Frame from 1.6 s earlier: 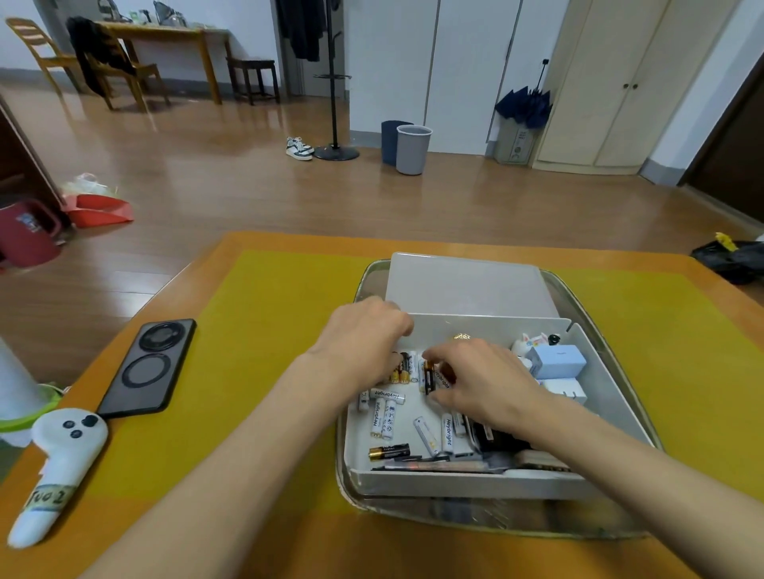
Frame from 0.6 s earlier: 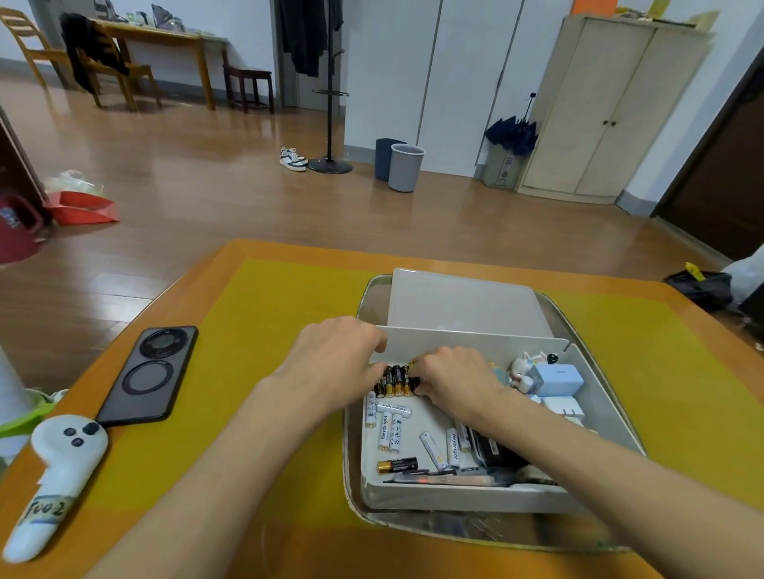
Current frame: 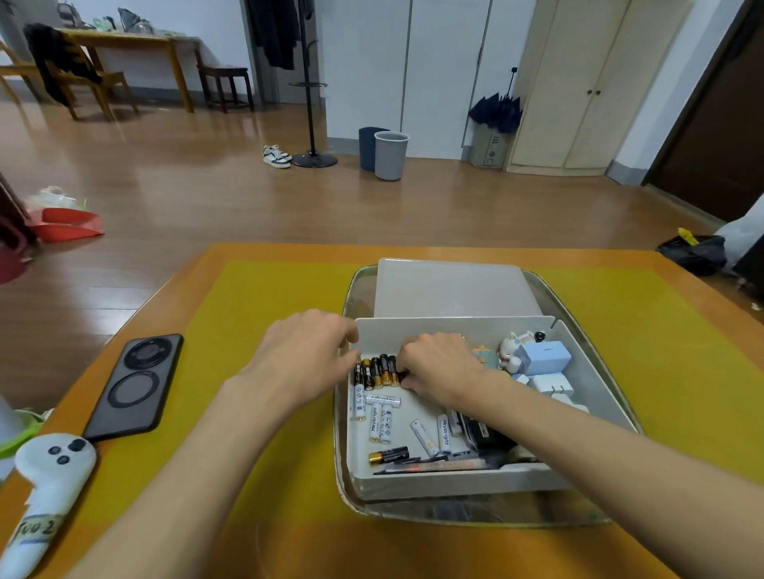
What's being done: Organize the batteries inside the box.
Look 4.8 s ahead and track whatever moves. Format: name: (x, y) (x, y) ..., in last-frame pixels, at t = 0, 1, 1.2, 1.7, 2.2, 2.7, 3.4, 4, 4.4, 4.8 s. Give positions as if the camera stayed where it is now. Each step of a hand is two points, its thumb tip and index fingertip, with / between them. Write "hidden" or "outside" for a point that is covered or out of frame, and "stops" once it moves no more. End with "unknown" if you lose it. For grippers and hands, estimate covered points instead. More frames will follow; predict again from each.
left hand: (362, 340)/(359, 329) (355, 340)/(351, 332) (356, 342)/(351, 334) (362, 339)/(357, 332) (356, 341)/(368, 341) (333, 311)/(338, 312) (341, 317)/(347, 320) (381, 352)/(390, 344) (388, 374)/(386, 366) (399, 379)/(397, 362)
right hand: (402, 374)/(410, 370) (362, 390)/(375, 383) (373, 376)/(360, 371) (376, 380)/(357, 361) (365, 372)/(373, 360) (358, 379)/(359, 357) (352, 370)/(358, 358) (448, 345)/(434, 332) (447, 355)/(441, 341) (437, 371)/(438, 362)

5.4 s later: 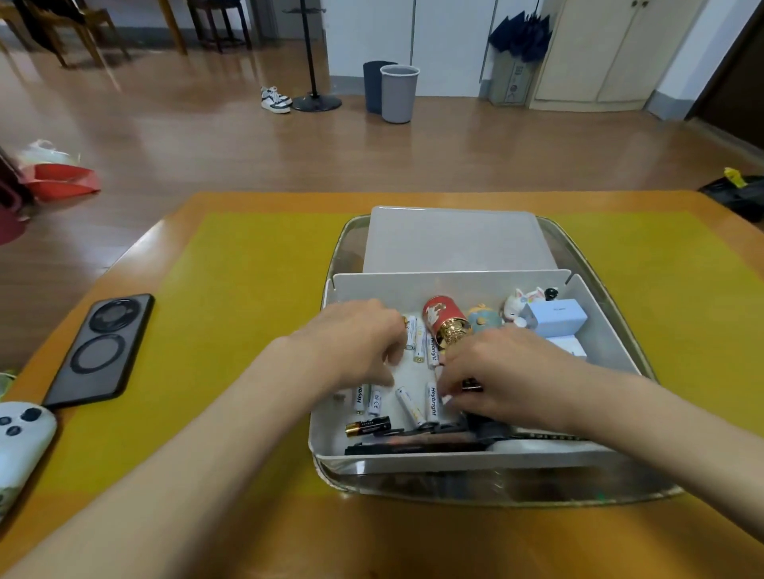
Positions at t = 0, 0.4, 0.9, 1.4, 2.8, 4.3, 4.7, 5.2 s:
black and gold battery: (368, 426) (373, 421) (439, 353) (483, 306) (411, 335) hidden hidden (410, 329)
left hand: (391, 375)/(390, 359) (367, 408)/(361, 403) (441, 371)/(428, 355) (432, 381)/(431, 343) (384, 341)/(375, 338) (422, 340)/(427, 320) (394, 328)/(395, 320) (347, 334)/(349, 328)
right hand: (442, 398)/(432, 392) (435, 386)/(432, 384) (435, 364)/(427, 351) (474, 315)/(475, 312) (406, 314)/(407, 311) (447, 322)/(441, 295) (440, 348)/(437, 348) (438, 351)/(425, 356)

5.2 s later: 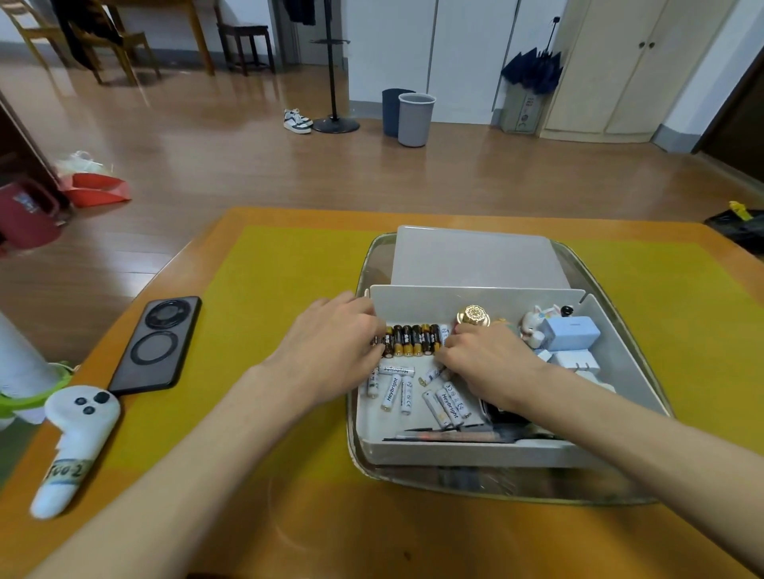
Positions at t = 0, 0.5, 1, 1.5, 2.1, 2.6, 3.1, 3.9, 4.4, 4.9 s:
white battery: hidden hidden (496, 348) (483, 376) (477, 375) (459, 358) (463, 357) (458, 360) (421, 342) (382, 368)
white battery: (396, 370) (396, 370) (396, 370) (396, 370) (396, 370) (396, 370) (399, 369) (402, 368) (395, 314) (360, 308)
left hand: (387, 337)/(386, 332) (395, 356)/(397, 362) (382, 342)/(387, 337) (370, 326)/(384, 328) (402, 350)/(392, 328) (416, 344)/(396, 322) (430, 351)/(403, 328) (388, 358)/(397, 359) (398, 308)/(383, 321) (356, 295)/(349, 305)
right hand: (463, 358)/(450, 363) (453, 365)/(449, 363) (488, 359)/(509, 364) (487, 373)/(505, 378) (475, 369)/(482, 370) (463, 355)/(471, 357) (468, 357)/(478, 361) (465, 361)/(466, 362) (427, 352)/(412, 346) (381, 353)/(392, 347)

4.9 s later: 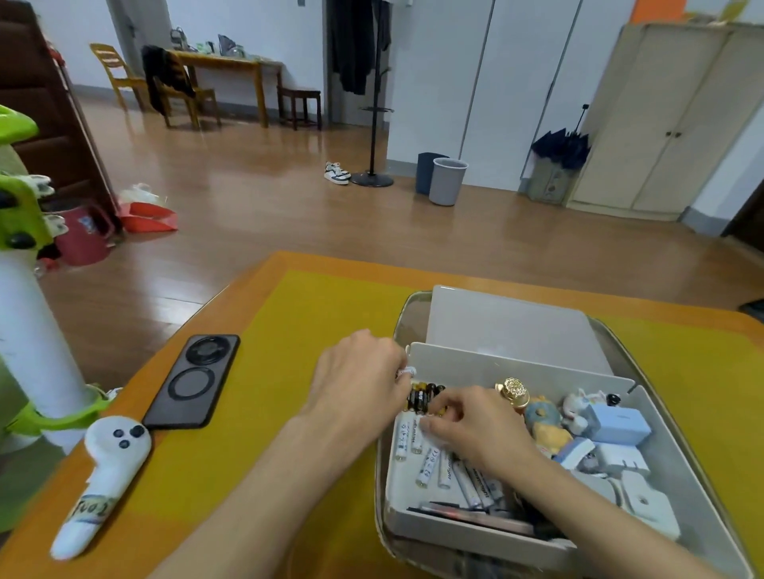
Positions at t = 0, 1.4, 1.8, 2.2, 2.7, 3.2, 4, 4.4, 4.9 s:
left hand: (405, 359)/(395, 368) (418, 459)/(416, 407) (419, 427)/(421, 406) (417, 446)/(422, 449) (423, 479)/(435, 452) (426, 487)/(437, 451) (485, 466)/(458, 422) (469, 461)/(447, 419) (463, 461)/(447, 413)
right hand: (419, 419)/(429, 413) (443, 481)/(450, 441) (441, 478)/(444, 436) (448, 448)/(443, 433) (470, 486)/(452, 441) (453, 469)/(448, 441) (496, 440)/(485, 441) (490, 441)/(485, 437) (473, 433)/(484, 430)

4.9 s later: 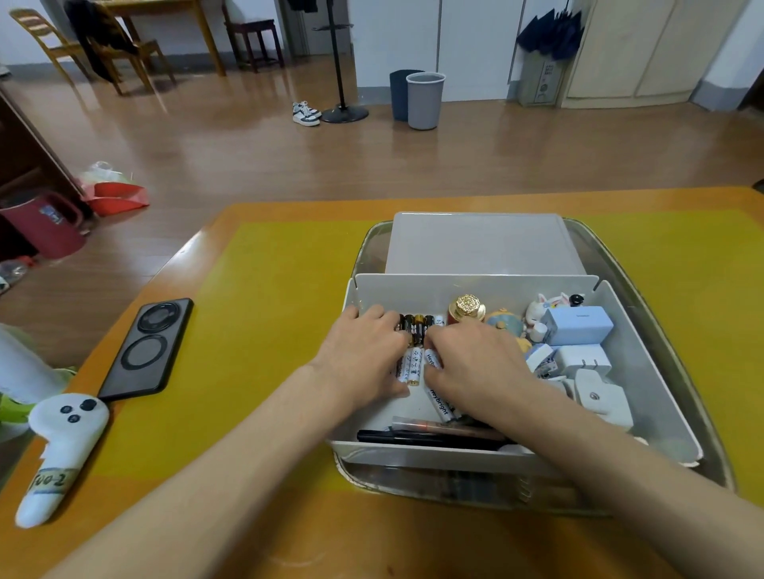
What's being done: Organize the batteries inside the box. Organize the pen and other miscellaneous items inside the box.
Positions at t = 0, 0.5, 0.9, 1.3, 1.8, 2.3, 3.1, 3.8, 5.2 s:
white battery: hidden (434, 405) (434, 405) (420, 398) (413, 404) (461, 342) hidden hidden hidden
pink eraser: hidden hidden hidden hidden hidden hidden (475, 359) (477, 356) (396, 366)
pink pen with clear cap: (444, 429) (444, 429) (444, 429) (451, 423) (449, 421) (448, 420) (448, 420) (448, 420) (424, 419)
black marker pen: (427, 439) (427, 439) (427, 439) (427, 439) (424, 435) (436, 424) (436, 424) (436, 424) (405, 428)
left hand: (417, 385)/(400, 341) (429, 373)/(441, 342) (436, 377)/(438, 362) (413, 363)/(414, 353) (401, 348)/(406, 341) (430, 375)/(427, 354) (446, 386)/(438, 348) (453, 379)/(446, 339) (392, 363)/(391, 358)
right hand: (425, 357)/(436, 352) (455, 367)/(447, 362) (445, 403)/(429, 383) (429, 374)/(428, 362) (406, 406)/(427, 391) (461, 347)/(470, 340) (473, 339)/(476, 337) (479, 360)/(463, 346) (428, 422)/(429, 412)

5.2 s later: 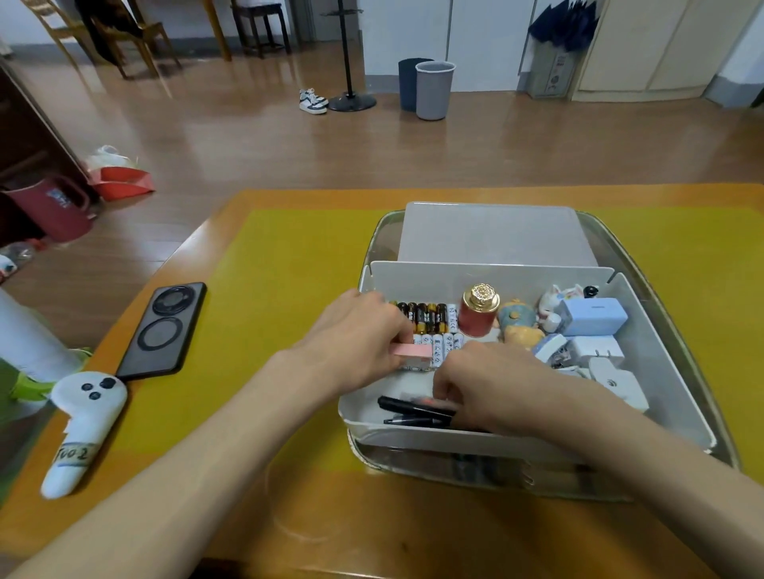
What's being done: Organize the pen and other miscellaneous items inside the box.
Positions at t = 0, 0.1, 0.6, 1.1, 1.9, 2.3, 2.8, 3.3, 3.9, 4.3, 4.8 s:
pink eraser: (412, 352) (411, 354) (394, 327) (395, 318) (486, 338) (479, 339) (486, 337) stops
pink pen with clear cap: (439, 404) (439, 406) (412, 404) (408, 369) (436, 370) (453, 370) (453, 370) (453, 370) (453, 370) hidden hidden
black marker pen: (424, 411) (423, 419) (410, 405) (410, 405) (447, 393) (458, 394) (474, 384) (460, 375) stops
gray gel pen: (418, 421) (418, 421) (418, 421) (418, 421) (418, 421) (455, 407) (469, 399) (453, 388) (436, 386) (449, 388) (465, 400)
gray gel pen: hidden hidden hidden hidden (467, 423) (467, 423) (468, 418) (444, 414) (428, 421) (458, 422) (458, 422)
red pen: hidden hidden hidden hidden hidden hidden (459, 435) (445, 417) (428, 406) (428, 406) hidden
left hand: (408, 349)/(407, 345) (407, 350)/(404, 348) (391, 327)/(381, 325) (393, 320)/(388, 317) (445, 373)/(439, 349) (427, 402)/(427, 390) (436, 430)/(428, 404) (394, 401)/(401, 385) (392, 414)/(384, 401) (434, 407)/(449, 381) (460, 423)/(464, 396)
right hand: (443, 407)/(443, 398) (447, 405)/(449, 405) (422, 408)/(444, 404) (403, 384)/(425, 378) (502, 329)/(509, 326) (484, 355)/(498, 352) (504, 398)/(505, 390) (483, 400)/(486, 396) (450, 420)/(455, 414) (489, 361)/(490, 360) (506, 402)/(491, 375)

